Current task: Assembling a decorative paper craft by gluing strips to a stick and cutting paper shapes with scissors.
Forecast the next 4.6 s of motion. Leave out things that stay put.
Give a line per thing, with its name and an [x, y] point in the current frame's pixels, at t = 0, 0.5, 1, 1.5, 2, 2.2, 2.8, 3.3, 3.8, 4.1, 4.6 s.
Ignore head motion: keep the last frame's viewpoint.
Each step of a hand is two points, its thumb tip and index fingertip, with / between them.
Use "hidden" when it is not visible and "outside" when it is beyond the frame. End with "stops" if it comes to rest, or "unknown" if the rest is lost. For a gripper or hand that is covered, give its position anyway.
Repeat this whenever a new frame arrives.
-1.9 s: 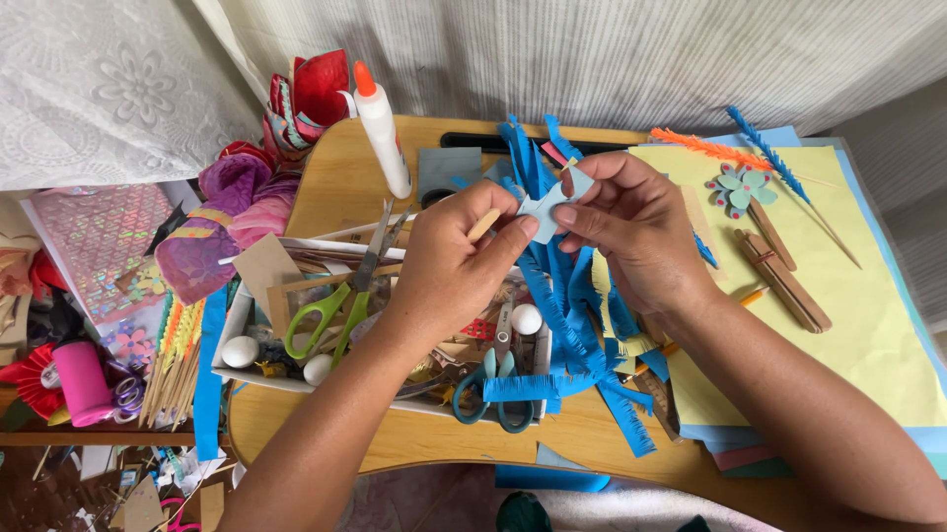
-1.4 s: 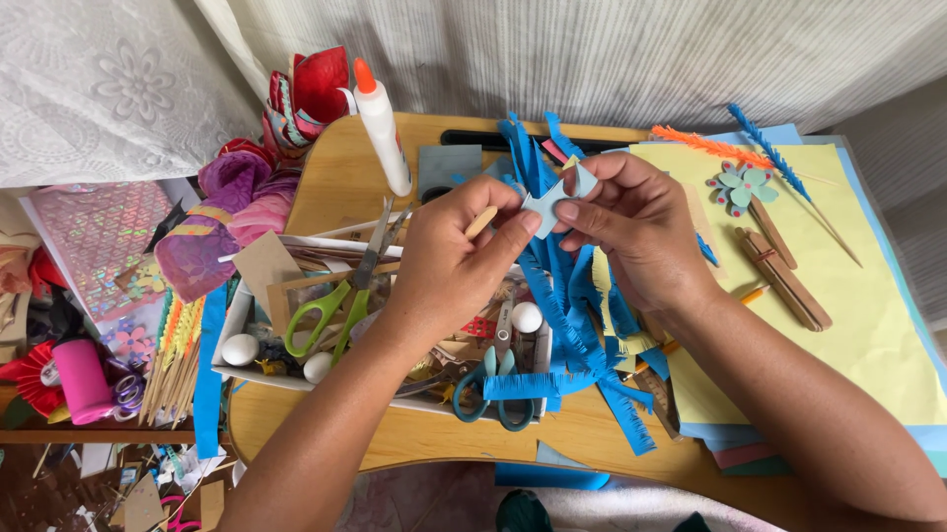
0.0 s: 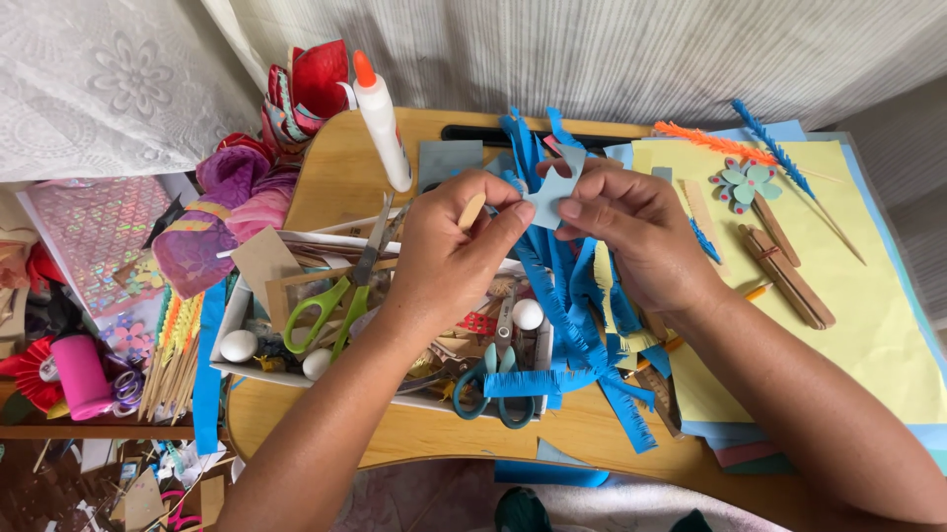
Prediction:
light blue paper scrap with cutouts: [552, 192] [552, 190] [553, 191] [551, 194] [552, 195] [552, 195] [578, 174] [574, 176] [587, 164] [585, 175] [640, 127]
wooden popsicle stick: [472, 210] [474, 211] [476, 213] [474, 214] [475, 215] [475, 214] [496, 262] [504, 266] [504, 266] hidden hidden
teal-handled scissors: [499, 361] [499, 361] [499, 361] [499, 361] [499, 361] [499, 361] [499, 361] [495, 383] [491, 317] [512, 226] [589, 180]
left hand: [520, 208]/[523, 208] [524, 208]/[525, 210] [524, 211]/[525, 210] [529, 211]/[527, 210] [528, 209]/[528, 210] [528, 210]/[530, 213] [513, 271]/[506, 226] [519, 331]/[518, 290] [497, 308]/[489, 247] [518, 214]/[518, 177] [594, 188]/[569, 175]
right hand: [570, 203]/[564, 214] [567, 201]/[565, 214] [560, 204]/[561, 219] [558, 211]/[562, 223] [558, 209]/[561, 220] [561, 209]/[561, 218] [585, 188]/[587, 198] [582, 189]/[583, 194] [589, 179]/[589, 185] [587, 195]/[595, 196] [638, 147]/[593, 132]

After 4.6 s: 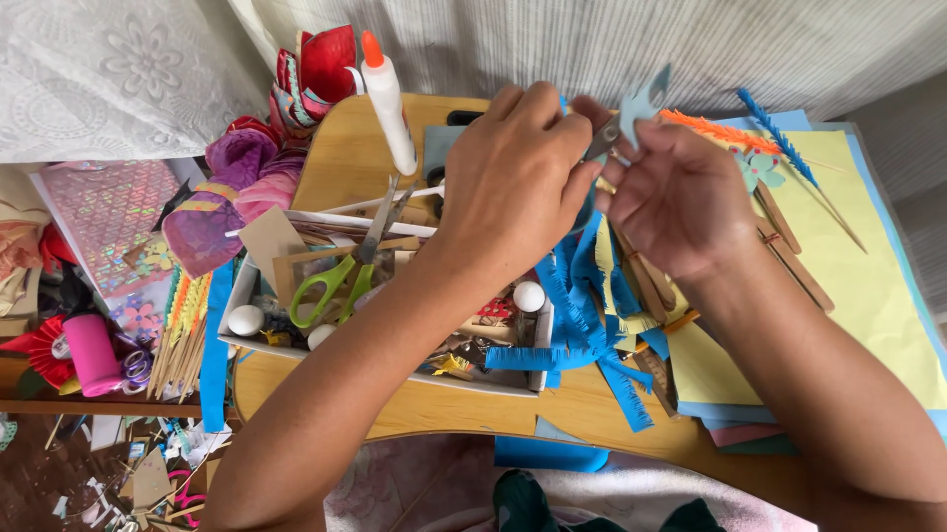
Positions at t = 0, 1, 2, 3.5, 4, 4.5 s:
light blue paper scrap with cutouts: [641, 106] [564, 167] [536, 180] [553, 186] [546, 208] [540, 206]
teal-handled scissors: [589, 154] [481, 149] [479, 157] [478, 157] [505, 177] [490, 171]
left hand: [595, 167]/[571, 153] [534, 192]/[493, 143] [519, 201]/[486, 149] [523, 207]/[492, 148] [537, 220]/[510, 161] [529, 214]/[496, 154]
right hand: [638, 125]/[595, 111] [568, 182]/[575, 190] [553, 194]/[548, 205] [570, 197]/[582, 193] [564, 214]/[568, 211] [560, 207]/[563, 199]

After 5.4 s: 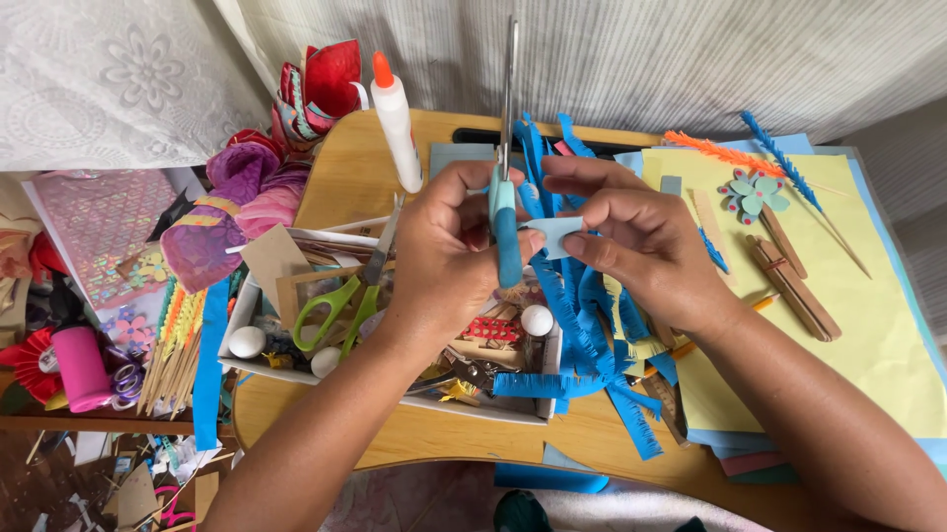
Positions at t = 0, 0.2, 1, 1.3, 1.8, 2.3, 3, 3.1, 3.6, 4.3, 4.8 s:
light blue paper scrap with cutouts: [553, 233] [554, 233] [655, 142] [657, 136] [619, 147] [606, 157] [620, 161] [620, 164] [614, 180] [531, 281] [503, 294]
teal-handled scissors: [503, 197] [503, 197] [511, 235] [523, 339] [523, 352] stops
light blue paper square: [456, 155] [456, 155] [456, 155] [456, 155] [456, 155] [456, 155] hidden hidden hidden [549, 178] [580, 206]
left hand: [543, 239]/[516, 186] [542, 240]/[516, 185] [523, 293]/[508, 258] [483, 343]/[498, 340] [483, 330]/[519, 316] [487, 351]/[494, 326] [470, 163]/[472, 147] [475, 165]/[472, 147] [478, 144]/[487, 144] [526, 155]/[539, 147] [520, 221]/[539, 231]
right hand: [568, 242]/[581, 250] [567, 242]/[581, 248] [688, 155]/[697, 153] [707, 146]/[715, 140] [652, 155]/[658, 145] [633, 164]/[632, 156] [636, 174]/[635, 165] [636, 175]/[633, 167] [625, 189]/[626, 184] [567, 288]/[559, 288] [631, 162]/[572, 185]

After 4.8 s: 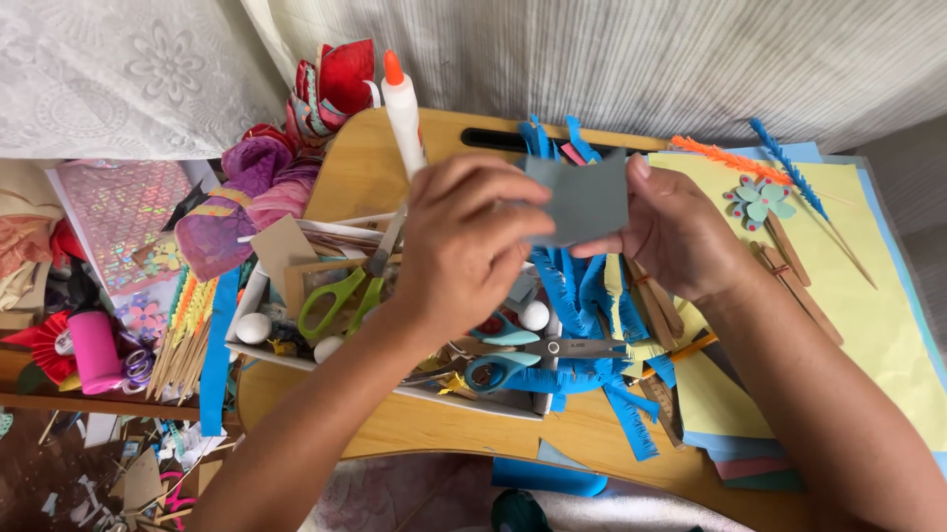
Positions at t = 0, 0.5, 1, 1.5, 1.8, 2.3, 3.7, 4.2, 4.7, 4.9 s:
light blue paper square: [577, 199] [557, 219] [557, 240] [551, 231] [544, 234] [542, 234] [542, 201] stops
left hand: [522, 215]/[540, 225] [494, 219]/[531, 205] [510, 224]/[510, 182] [517, 231]/[511, 175] [512, 233]/[504, 181] [510, 235]/[505, 181] [493, 209]/[507, 181] [487, 209]/[519, 181] [481, 210]/[518, 178] [500, 217]/[520, 183]
right hand: [634, 161]/[576, 184] [581, 216]/[582, 168] [613, 174]/[597, 213] [578, 200]/[585, 221] [606, 179]/[579, 193] [595, 192]/[595, 146] [582, 215]/[582, 157] [597, 214]/[570, 180] [617, 212]/[584, 172] [586, 215]/[578, 156]

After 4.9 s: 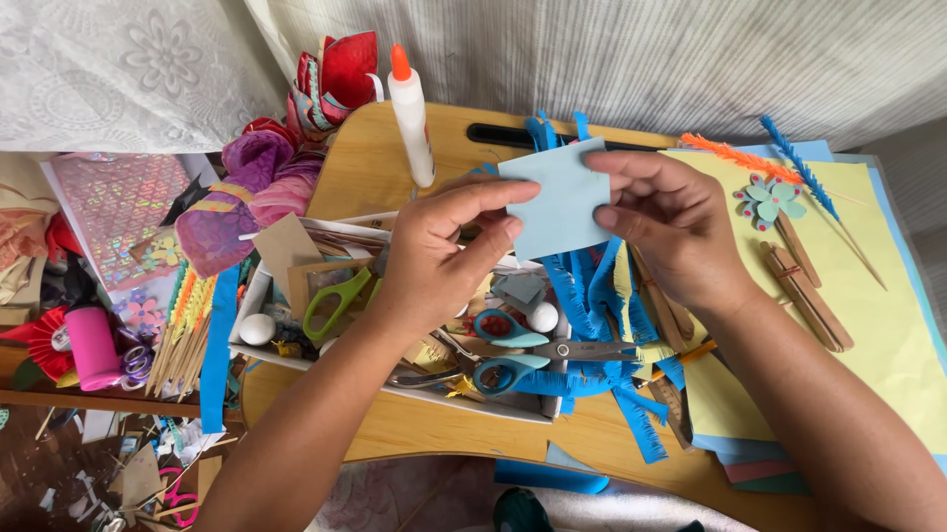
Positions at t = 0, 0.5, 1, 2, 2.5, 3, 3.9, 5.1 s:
light blue paper square: [556, 199] [552, 205] [560, 216] [549, 240] [552, 248] [556, 254] [547, 239] [548, 253]
left hand: [513, 221]/[535, 187] [524, 226]/[508, 140] [533, 228]/[518, 172] [533, 229]/[532, 223] [536, 232]/[536, 225] [541, 239]/[540, 234] [529, 233]/[530, 229] [516, 235]/[540, 228]
right hand: [599, 219]/[592, 159] [581, 212]/[604, 181] [565, 243]/[554, 208] [563, 242]/[548, 226] [571, 229]/[569, 226] [576, 227]/[575, 222] [564, 241]/[565, 232] [581, 237]/[565, 231]

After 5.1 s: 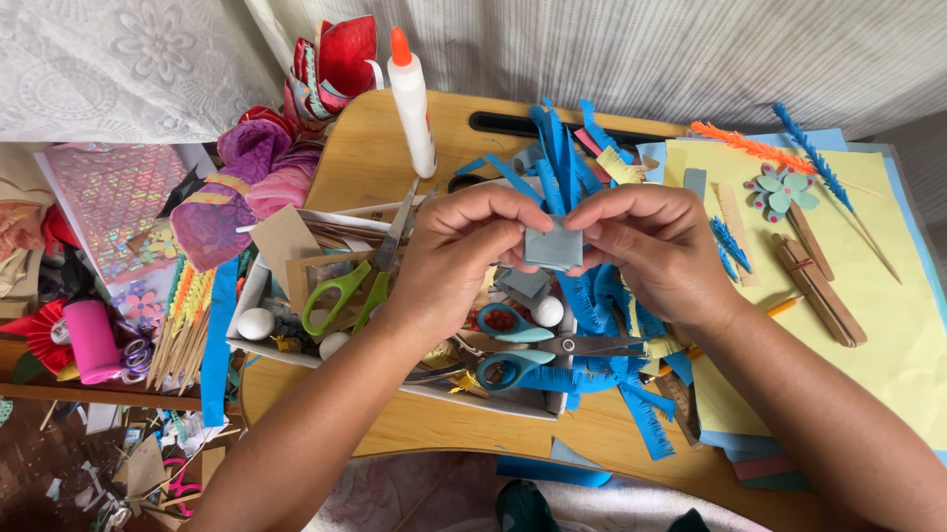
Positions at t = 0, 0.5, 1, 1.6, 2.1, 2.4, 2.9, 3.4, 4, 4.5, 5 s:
light blue paper square: [553, 245] [548, 245] [553, 236] [564, 215] [549, 221] [567, 219] [567, 207] [563, 205] [564, 203] [564, 200] [565, 195]
left hand: [521, 227]/[546, 219] [521, 226]/[543, 218] [529, 216]/[532, 176] [540, 228]/[530, 183] [525, 218]/[530, 198] [551, 228]/[543, 192] [525, 223]/[532, 192] [520, 221]/[532, 186] [522, 219]/[530, 184] [530, 221]/[525, 194] [531, 221]/[530, 201]
right hand: [587, 228]/[571, 223] [568, 251]/[569, 226] [564, 247]/[575, 188] [569, 230]/[592, 171] [551, 269]/[556, 173] [557, 250]/[564, 177] [578, 226]/[584, 171] [583, 217]/[593, 168] [585, 214]/[594, 168] [598, 193]/[596, 161] [616, 180]/[591, 163]

